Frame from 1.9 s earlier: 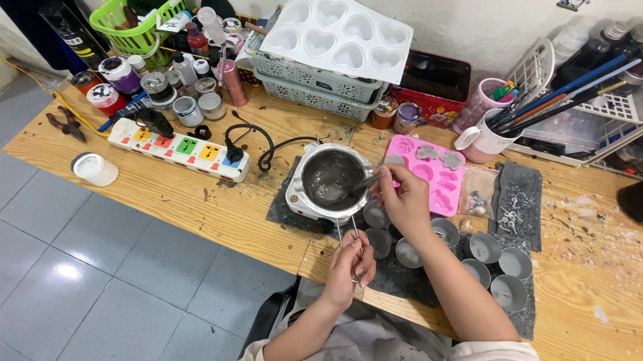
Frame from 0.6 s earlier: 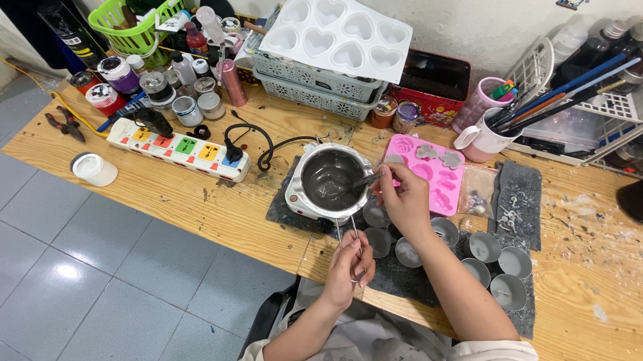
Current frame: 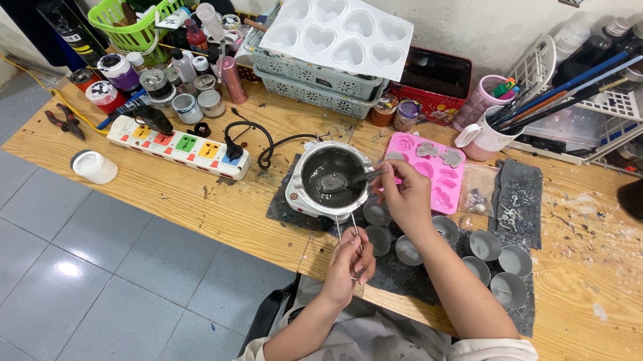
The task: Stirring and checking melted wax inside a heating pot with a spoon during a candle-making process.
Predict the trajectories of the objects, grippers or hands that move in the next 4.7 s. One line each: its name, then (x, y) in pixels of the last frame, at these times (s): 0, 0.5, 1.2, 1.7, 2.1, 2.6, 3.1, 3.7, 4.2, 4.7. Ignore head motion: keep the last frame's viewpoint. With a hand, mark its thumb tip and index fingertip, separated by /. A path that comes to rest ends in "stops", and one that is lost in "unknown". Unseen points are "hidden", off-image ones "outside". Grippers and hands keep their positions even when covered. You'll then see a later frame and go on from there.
metal spoon: (366, 176) (369, 174) (361, 181) (359, 188) (360, 185) (361, 185) (360, 185) (362, 188) (364, 178) (379, 170)
right hand: (383, 167)/(377, 167) (381, 172)/(377, 170) (377, 176)/(369, 174) (372, 188)/(368, 183) (378, 184)/(373, 181) (377, 186)/(373, 182) (376, 190)/(372, 184) (375, 183)/(370, 181) (394, 165)/(384, 168) (415, 156)/(404, 158)

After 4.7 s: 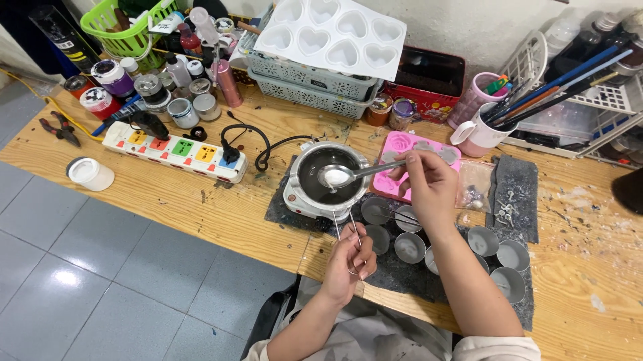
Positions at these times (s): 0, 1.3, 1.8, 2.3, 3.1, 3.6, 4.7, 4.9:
metal spoon: (374, 169) (569, 217) (567, 209) (571, 201) (381, 162) (376, 168) hidden hidden
metal melting pot with wire handle: (330, 176) (338, 176) (344, 177) (342, 179) (340, 178) (338, 179) stops
gray molded wax piece: (390, 157) (390, 157) (390, 157) (390, 157) hidden hidden (345, 183) (345, 182)
left hand: (353, 235)/(364, 235) (353, 235)/(365, 237) (358, 236)/(371, 237) (358, 238)/(371, 238) (339, 237)/(356, 242) (339, 238)/(355, 244) stops
right hand: (409, 156)/(399, 157) (622, 232)/(604, 226) (582, 219)/(573, 214) (605, 227)/(597, 216) (402, 154)/(393, 144) (391, 166)/(397, 157) (350, 185)/(349, 180) (353, 182)/(354, 177)

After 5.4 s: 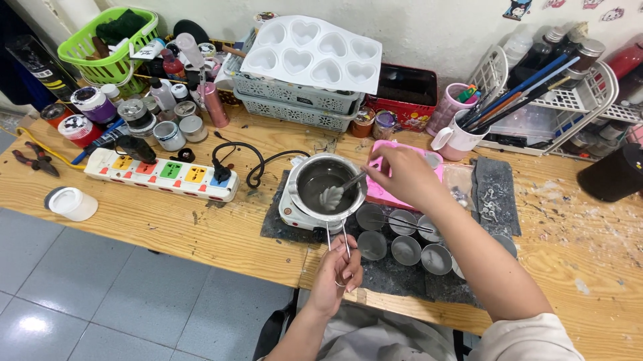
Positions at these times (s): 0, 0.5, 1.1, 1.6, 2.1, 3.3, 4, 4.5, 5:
left hand: (341, 246)/(354, 249) (343, 247)/(354, 249) (343, 245)/(355, 248) (346, 245)/(357, 247) (337, 233)/(358, 241) (271, 242)/(285, 232) (297, 254)/(287, 226) stops
right hand: (369, 168)/(377, 159) (364, 169)/(357, 168) (373, 165)/(366, 166) (378, 174)/(372, 167) (366, 168)/(357, 168) (379, 182)/(374, 172) (378, 177)/(370, 174) (382, 181)/(378, 174) (378, 186)/(372, 177)

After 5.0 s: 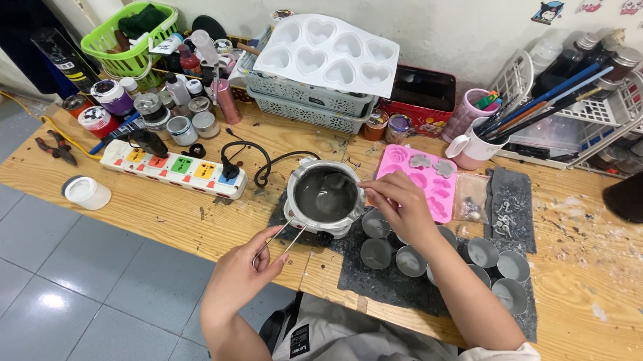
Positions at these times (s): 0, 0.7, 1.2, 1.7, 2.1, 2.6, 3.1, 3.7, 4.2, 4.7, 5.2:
metal spoon: (357, 185) (359, 181) (354, 190) (354, 184) (352, 187) (355, 181) (354, 188) (358, 181) (353, 191) (368, 175) (362, 188)
right hand: (370, 194)/(364, 184) (380, 178)/(370, 174) (371, 197)/(365, 191) (363, 192)/(356, 185) (378, 179)/(368, 177) (373, 192)/(367, 183) (369, 185)/(360, 181) (378, 190)/(371, 184) (374, 183)/(365, 183) (392, 176)/(385, 173) (378, 198)/(375, 188)

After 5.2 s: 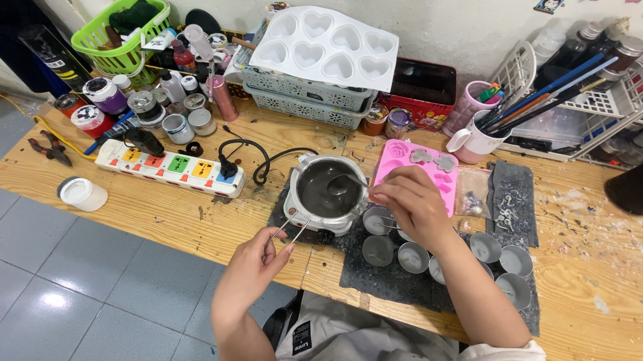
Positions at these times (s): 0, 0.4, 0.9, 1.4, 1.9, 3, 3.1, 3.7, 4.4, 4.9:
right hand: (381, 195)/(378, 185) (368, 209)/(360, 196) (369, 209)/(361, 197) (376, 202)/(374, 190) (382, 204)/(375, 191) (382, 181)/(371, 185) (385, 178)/(374, 181) (381, 196)/(377, 191) (394, 180)/(385, 182) (381, 181)/(373, 182)

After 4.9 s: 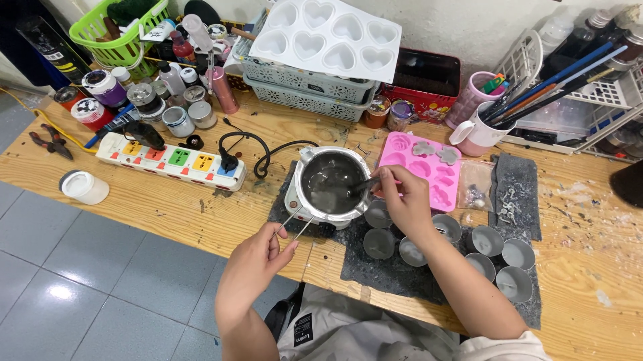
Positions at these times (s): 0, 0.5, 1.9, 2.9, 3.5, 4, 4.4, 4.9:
metal spoon: (368, 183) (366, 182) (359, 181) (359, 176) (363, 183) (367, 180) (358, 195) (352, 188)
right hand: (381, 173)/(373, 174) (387, 177)/(379, 178) (374, 192)/(370, 183) (366, 198)/(364, 187) (374, 189)/(372, 181) (379, 193)/(377, 183) (367, 202)/(368, 195) (360, 208)/(356, 197)

